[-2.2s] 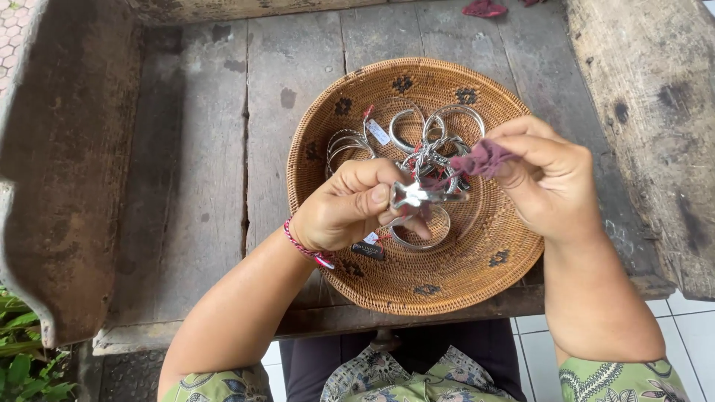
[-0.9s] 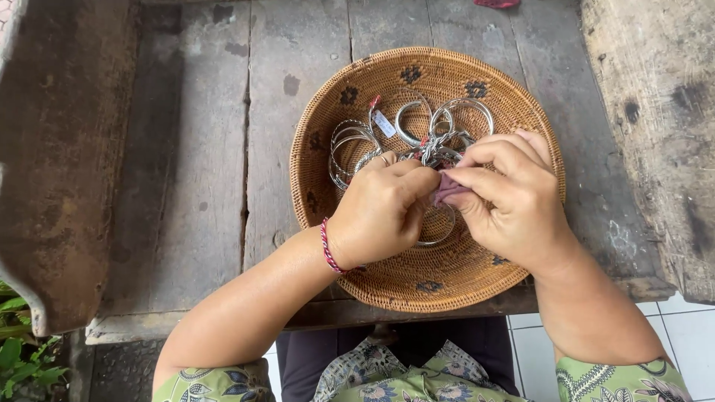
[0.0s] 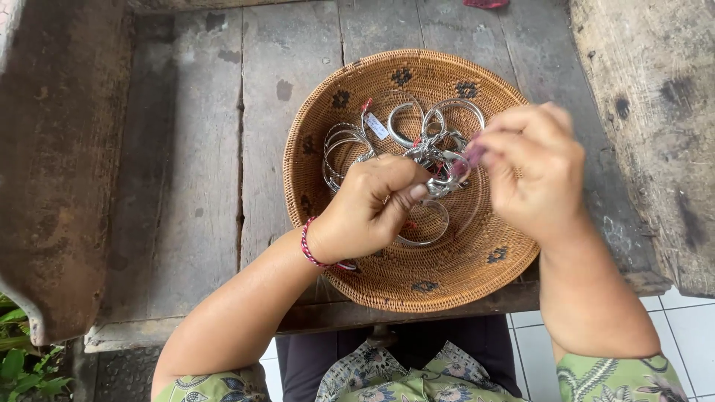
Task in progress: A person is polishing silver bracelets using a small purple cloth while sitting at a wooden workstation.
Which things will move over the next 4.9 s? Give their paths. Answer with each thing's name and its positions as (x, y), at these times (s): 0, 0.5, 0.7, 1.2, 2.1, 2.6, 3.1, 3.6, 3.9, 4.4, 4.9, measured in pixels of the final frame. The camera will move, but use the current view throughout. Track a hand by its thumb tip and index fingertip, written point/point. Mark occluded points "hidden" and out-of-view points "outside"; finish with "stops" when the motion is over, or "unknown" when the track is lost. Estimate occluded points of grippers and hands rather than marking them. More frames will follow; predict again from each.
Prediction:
small purple polishing cloth: (470, 157) (448, 189) (455, 188) (491, 155) (438, 185) (441, 189) (462, 197) (482, 164) (494, 150) (463, 169) (499, 134)
silver cuff bracelet with red tag string: (442, 184) (437, 188) (437, 190) (447, 189) (424, 199) (424, 194) (440, 188) (440, 186) (472, 196) (446, 170) (438, 165)
left hand: (424, 186)/(425, 197) (429, 192)/(426, 206) (427, 192)/(431, 200) (430, 196)/(422, 210) (405, 199)/(416, 208) (413, 192)/(411, 205) (424, 189)/(421, 200) (416, 193)/(417, 210) (448, 229)/(476, 208) (440, 196)/(441, 185) (434, 191)/(439, 176)
right hand: (487, 140)/(476, 144) (440, 193)/(437, 175) (450, 199)/(438, 171) (495, 151)/(483, 145) (427, 192)/(445, 192) (427, 188)/(431, 172) (456, 182)/(446, 166) (489, 170)/(456, 175) (503, 149)/(468, 173) (464, 180)/(457, 141) (495, 133)/(477, 127)

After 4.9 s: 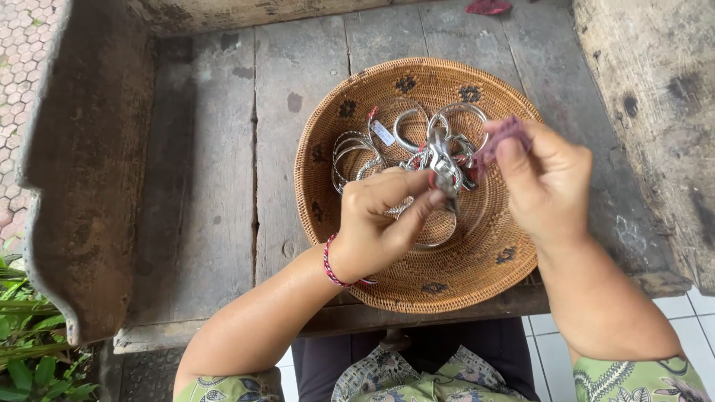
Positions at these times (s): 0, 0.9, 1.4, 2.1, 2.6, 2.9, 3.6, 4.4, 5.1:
small purple polishing cloth: (503, 140) (489, 177) (449, 200) (460, 202) (459, 201) (463, 201) (522, 152) (473, 185) (476, 196)
silver cuff bracelet with red tag string: (442, 171) (464, 206) (438, 202) (435, 210) (439, 214) (446, 218) (448, 188) (449, 205) (450, 205)
left hand: (439, 196)/(444, 181) (440, 213)/(448, 205) (438, 204)/(421, 216) (423, 206)/(430, 217) (431, 208)/(433, 220) (435, 209)/(438, 215) (425, 198)/(430, 203) (434, 206)/(436, 215) (440, 215)/(444, 219)
right hand: (498, 139)/(481, 133) (488, 178)/(482, 190) (451, 205)/(429, 173) (435, 215)/(455, 202) (436, 219)/(452, 206) (441, 217)/(453, 213) (534, 156)/(513, 146) (468, 187)/(465, 196) (467, 200)/(456, 193)

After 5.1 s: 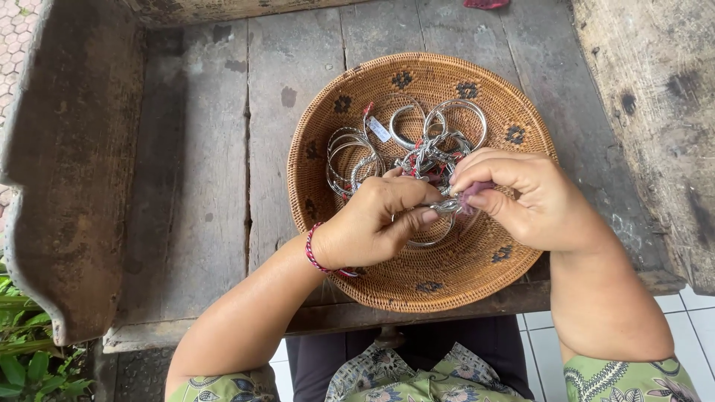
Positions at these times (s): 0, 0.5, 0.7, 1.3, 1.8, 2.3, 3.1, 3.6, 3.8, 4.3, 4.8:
small purple polishing cloth: (474, 194) (457, 199) (462, 203) (471, 207) (474, 204) (478, 199) (476, 198) (506, 169) (503, 168) (508, 196) (507, 158)
silver cuff bracelet with red tag string: (447, 204) (438, 192) (438, 198) (444, 203) (444, 205) (441, 202) (445, 199) (430, 170) (439, 174) (438, 175) (412, 177)
left hand: (437, 214)/(441, 218) (423, 202)/(434, 200) (418, 205)/(432, 209) (428, 208)/(439, 211) (430, 212)/(435, 217) (428, 212)/(438, 212) (429, 207)/(438, 207) (419, 183)/(429, 178) (424, 189)/(432, 187) (424, 190)/(434, 190) (413, 188)/(405, 190)
right hand: (464, 198)/(453, 191) (444, 214)/(452, 189) (432, 218)/(459, 202) (455, 217)/(458, 208) (455, 219)/(454, 205) (456, 209)/(454, 206) (455, 204)/(452, 201) (482, 161)/(471, 136) (472, 168)/(468, 131) (463, 185)/(461, 175) (498, 161)/(514, 147)

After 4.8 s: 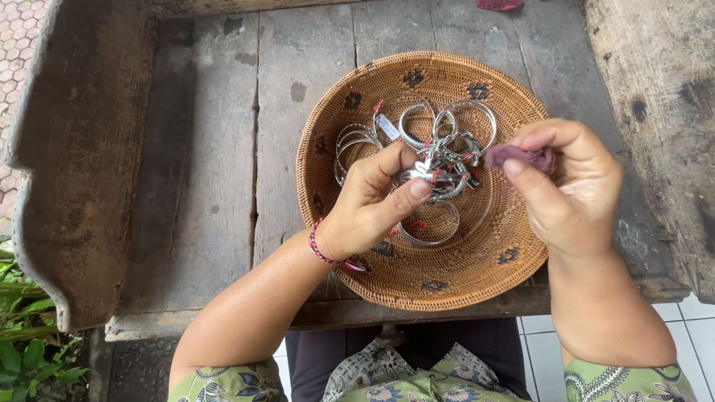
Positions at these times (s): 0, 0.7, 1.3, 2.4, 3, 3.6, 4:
small purple polishing cloth: (518, 159) (460, 201) (466, 213) (480, 196) (471, 210) (468, 217) (474, 223)
silver cuff bracelet with red tag string: (423, 174) (431, 195) (436, 206) (458, 204) (451, 213) (445, 213) (454, 221)
left hand: (425, 186)/(415, 188) (447, 202)/(417, 216) (449, 215)/(431, 226) (443, 211)/(433, 222) (447, 217)/(449, 222) (451, 218)/(440, 228) (447, 232)/(443, 240)
right hand: (509, 161)/(526, 149) (456, 205)/(454, 202) (462, 222)/(454, 220) (498, 192)/(473, 196) (475, 225)/(466, 206) (456, 231)/(460, 216) (481, 232)/(469, 227)

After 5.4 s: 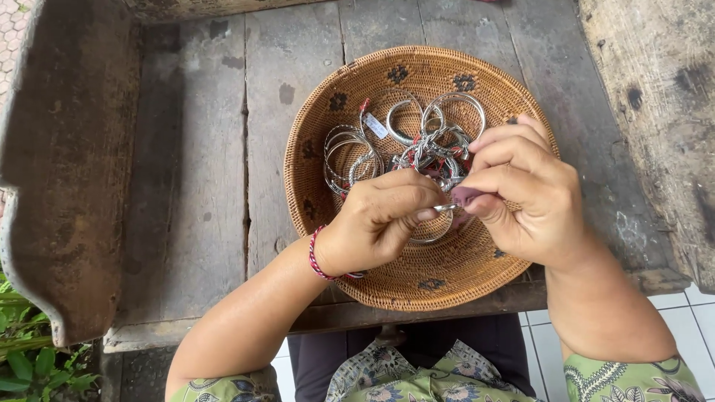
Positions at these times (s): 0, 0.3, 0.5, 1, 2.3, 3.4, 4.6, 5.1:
small purple polishing cloth: (466, 197) (530, 136) (476, 174) (490, 173) (442, 191) (443, 187) (492, 182) (459, 184)
silver cuff bracelet with red tag string: (445, 204) (448, 199) (433, 179) (454, 194) (463, 191) (462, 197) (458, 189) (442, 187)
left hand: (428, 210)/(444, 206) (421, 212)/(435, 219) (403, 192)/(423, 199) (408, 194)/(453, 174) (457, 249)/(456, 168) (448, 247)/(458, 172) (445, 239)/(446, 150) (442, 217)/(444, 160)
right hand: (472, 207)/(461, 193) (545, 133)/(515, 129) (481, 181)/(457, 168) (503, 173)/(478, 181) (439, 207)/(454, 206) (439, 184)/(462, 210) (505, 166)/(499, 164) (469, 185)/(492, 174)

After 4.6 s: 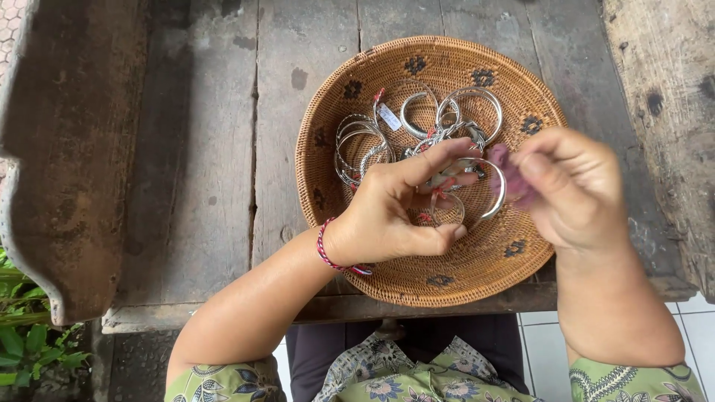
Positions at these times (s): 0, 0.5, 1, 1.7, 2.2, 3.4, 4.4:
small purple polishing cloth: (511, 179) (478, 179) (492, 169) (467, 183) (470, 177) (498, 149) (473, 191)
silver cuff bracelet with red tag string: (478, 183) (461, 181) (472, 190) (452, 184) (452, 184) (465, 187) (449, 184)
left hand: (461, 234)/(468, 143) (458, 212)/(468, 153) (458, 207)/(456, 196) (452, 197)/(453, 193) (446, 190)/(448, 191) (445, 199)/(453, 190) (444, 189)/(444, 193)
right hand: (526, 163)/(520, 160) (488, 180)/(512, 171) (499, 188)/(518, 178) (457, 195)/(465, 173) (463, 189)/(463, 162) (499, 139)/(489, 141) (461, 196)/(468, 181)

